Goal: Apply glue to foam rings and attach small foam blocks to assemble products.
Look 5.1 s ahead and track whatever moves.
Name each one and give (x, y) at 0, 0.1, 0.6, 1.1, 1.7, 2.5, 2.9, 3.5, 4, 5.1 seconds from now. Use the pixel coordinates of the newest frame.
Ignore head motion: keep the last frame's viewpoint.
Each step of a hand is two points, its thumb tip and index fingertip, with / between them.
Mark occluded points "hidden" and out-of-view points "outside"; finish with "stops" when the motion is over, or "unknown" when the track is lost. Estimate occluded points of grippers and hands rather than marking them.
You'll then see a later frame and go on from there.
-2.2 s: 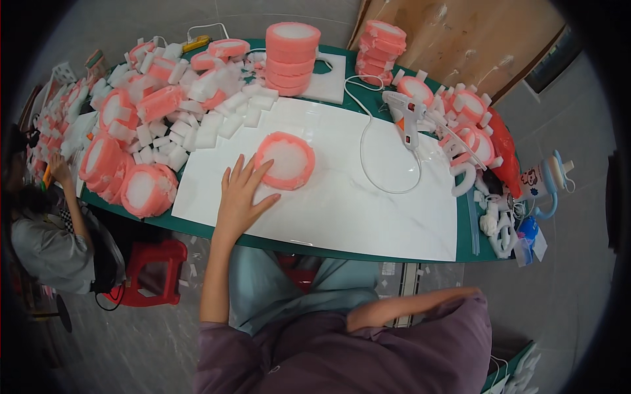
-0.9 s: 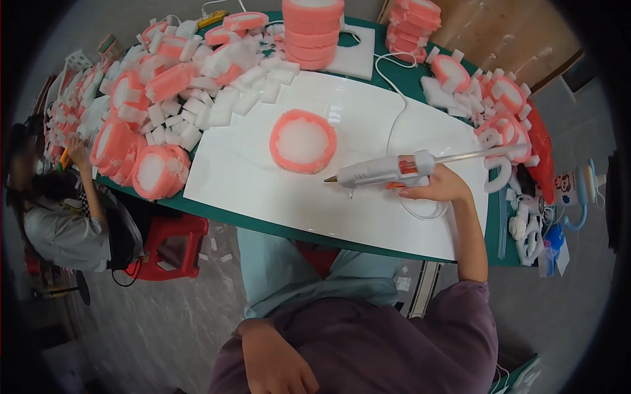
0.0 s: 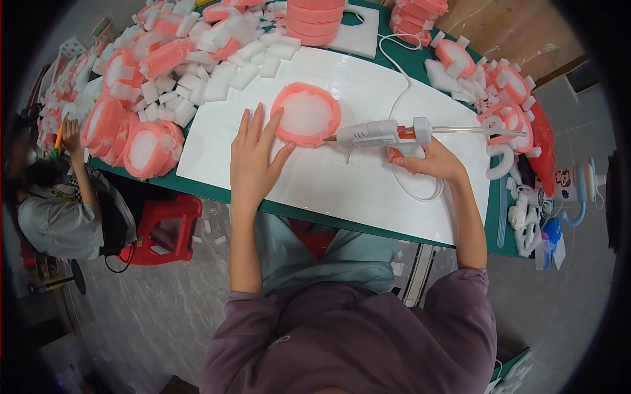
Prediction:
white hot glue gun: (385, 133) (385, 134) (384, 134) (385, 137) (387, 135) (454, 78) (444, 74) stops
left hand: (290, 145)/(283, 113) (291, 148)/(288, 116) (290, 150)/(294, 121) (290, 150)/(293, 121) (289, 150)/(293, 121) (292, 149)/(282, 111) (280, 139)/(262, 102) (150, 94)/(148, 91) (170, 111)/(177, 97) (260, 131)/(257, 87)
right hand: (396, 164)/(389, 148) (397, 164)/(392, 149) (398, 165)/(392, 150) (400, 166)/(392, 152) (397, 158)/(391, 143) (449, 97)/(451, 95) (443, 99)/(456, 92) (443, 131)/(460, 148) (424, 137)/(441, 151) (375, 157)/(372, 134)

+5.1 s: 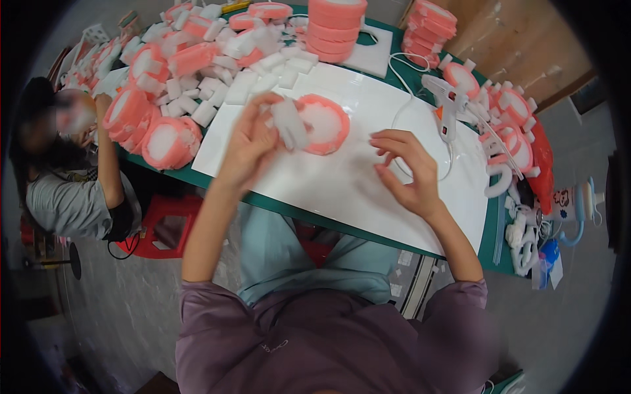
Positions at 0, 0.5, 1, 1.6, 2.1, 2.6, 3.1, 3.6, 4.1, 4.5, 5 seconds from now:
small white foam block: (290, 124) (337, 195) (343, 159) (334, 155) (333, 152) (332, 150) (327, 150) (328, 151) (328, 149) (328, 153) (306, 138)
left hand: (278, 132)/(278, 94) (326, 190)/(334, 165) (306, 139)/(314, 120) (321, 169)/(331, 130) (327, 165)/(326, 132) (335, 158)/(327, 133) (331, 157)/(324, 131) (332, 159)/(335, 125) (330, 158)/(334, 125) (331, 160)/(334, 128) (308, 142)/(303, 99)
right hand: (378, 166)/(376, 144) (341, 209)/(331, 187) (344, 167)/(347, 151) (342, 161)/(345, 156) (338, 157)/(342, 149) (345, 153)/(342, 140) (361, 134)/(341, 129) (357, 125)/(343, 116) (356, 127)/(343, 120) (357, 131)/(343, 123) (352, 135)/(347, 125)

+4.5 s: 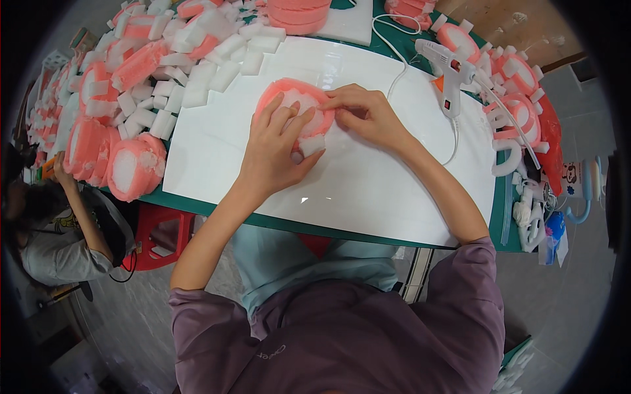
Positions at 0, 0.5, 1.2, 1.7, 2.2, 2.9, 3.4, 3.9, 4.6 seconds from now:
pink foam ring with white center: (296, 110) (294, 104) (307, 156) (287, 137) stops
white hot glue gun: (449, 63) (449, 63) (449, 63) (449, 63) (449, 63) (445, 63) (448, 64) (391, 158) (377, 162)
small white foam block: (312, 145) (280, 135) (265, 134) (265, 95) stops
left hand: (316, 151)/(315, 115) (285, 137)/(270, 88) (282, 139)/(246, 97) (293, 122)/(272, 73) (292, 120)/(278, 84) stops
right hand: (342, 113)/(325, 107) (338, 121)/(330, 110) (353, 171)/(340, 150) (324, 159)/(322, 136) (441, 87)/(459, 79) (472, 107)/(466, 104) (445, 85)/(447, 82) (416, 184)/(407, 163) (400, 188)/(396, 172)

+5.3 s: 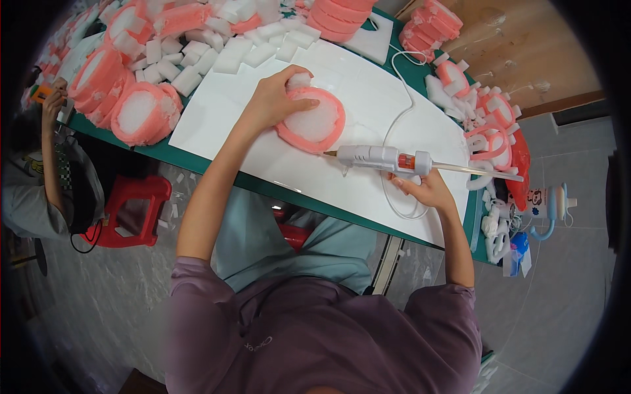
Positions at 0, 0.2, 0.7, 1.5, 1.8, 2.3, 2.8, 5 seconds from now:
white hot glue gun: (383, 159) (382, 161) (399, 159) (443, 89) stops
left hand: (315, 104)/(307, 78) (315, 104)/(307, 79) (315, 106)/(307, 79) (315, 106)/(307, 64) (300, 27)/outside outside (245, 1)/outside (312, 177)/(318, 165)
right hand: (393, 184)/(390, 171) (392, 185)/(389, 173) (398, 179)/(399, 163) (432, 103)/(439, 103) (440, 140)/(458, 126) (453, 163)/(459, 151) (458, 172)/(461, 161) (367, 186)/(368, 169)

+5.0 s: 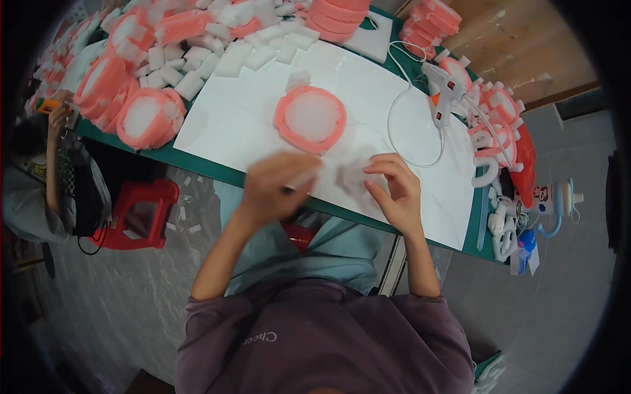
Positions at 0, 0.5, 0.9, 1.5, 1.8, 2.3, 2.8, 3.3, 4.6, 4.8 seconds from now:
small white foam block: (299, 80) (302, 80) (304, 81) (305, 82) (302, 82) (299, 82) (298, 81) (302, 80) (322, 82) (323, 82)
small white foam block: (354, 177) (337, 170) (334, 160) (329, 153) (325, 150) (322, 148) (320, 146) (325, 151) (335, 162) (333, 161)
left hand: (312, 176)/(317, 164) (315, 98)/(309, 73) (319, 99)/(310, 80) (315, 97)/(311, 81) (315, 98)/(310, 82) (318, 103)/(308, 83) (316, 104)/(308, 84) (318, 106)/(314, 77) (323, 104)/(336, 83) (324, 98)/(337, 79)
right hand: (367, 184)/(367, 167) (341, 178)/(338, 167) (335, 164)/(342, 160) (330, 158)/(337, 153) (328, 155)/(334, 150) (325, 151)/(334, 154) (324, 156)/(324, 150) (324, 168)/(324, 136) (332, 172)/(312, 128) (330, 168)/(315, 125)

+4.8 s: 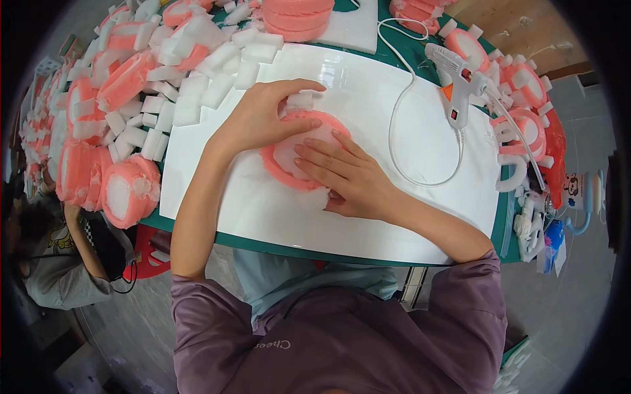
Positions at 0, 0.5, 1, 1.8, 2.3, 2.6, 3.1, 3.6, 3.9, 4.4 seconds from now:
small white foam block: (329, 197) (316, 192) (318, 197) (321, 207) (321, 207) (321, 198) (323, 188) (325, 189) (325, 184) (327, 189)
left hand: (305, 123)/(318, 94) (305, 111)/(316, 98) (304, 102)/(315, 101) (304, 119)/(315, 87) (305, 120)/(305, 91) (305, 120)/(299, 96) (305, 119)/(293, 98) (305, 117)/(290, 96) (309, 120)/(292, 95) (322, 132)/(305, 99)
right hand: (328, 201)/(299, 165) (331, 188)/(304, 162) unknown

